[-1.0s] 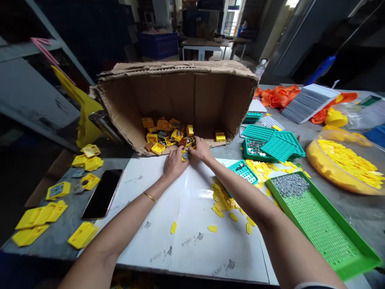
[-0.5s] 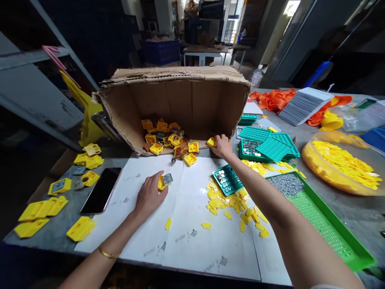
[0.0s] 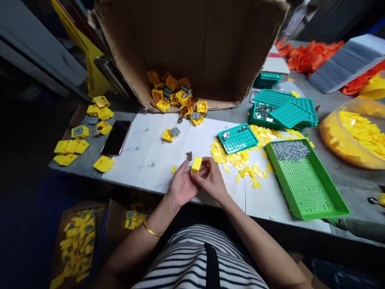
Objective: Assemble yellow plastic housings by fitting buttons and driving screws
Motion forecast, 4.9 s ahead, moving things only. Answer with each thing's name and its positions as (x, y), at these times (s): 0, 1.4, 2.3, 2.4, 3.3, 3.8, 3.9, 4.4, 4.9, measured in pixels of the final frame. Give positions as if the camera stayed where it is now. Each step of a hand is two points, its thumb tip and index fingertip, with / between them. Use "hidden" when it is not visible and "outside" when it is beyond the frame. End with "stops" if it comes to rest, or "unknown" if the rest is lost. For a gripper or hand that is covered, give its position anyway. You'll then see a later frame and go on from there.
open yellow plastic housing: (197, 165) (197, 192) (205, 193) (206, 193) (207, 195) (212, 199) (211, 201) (209, 208) (209, 197)
brown circuit board with grey buttons: (189, 156) (201, 177) (205, 176) (206, 176) (216, 182) (219, 186) (218, 186) (224, 193) (224, 188)
left hand: (192, 161)/(207, 162) (193, 184)/(202, 185) (201, 186)/(208, 183) (203, 186)/(209, 183) (211, 201)/(208, 182) (220, 206)/(217, 193) (219, 206)/(216, 195) (216, 211)/(217, 207) (215, 198)/(214, 192)
right hand: (193, 172)/(199, 161) (216, 198)/(210, 191) (211, 195)/(210, 193) (211, 197)/(210, 195) (212, 204)/(212, 204) (223, 188)/(219, 176) (221, 189)/(216, 179) (224, 195)/(222, 192) (224, 191)/(220, 185)

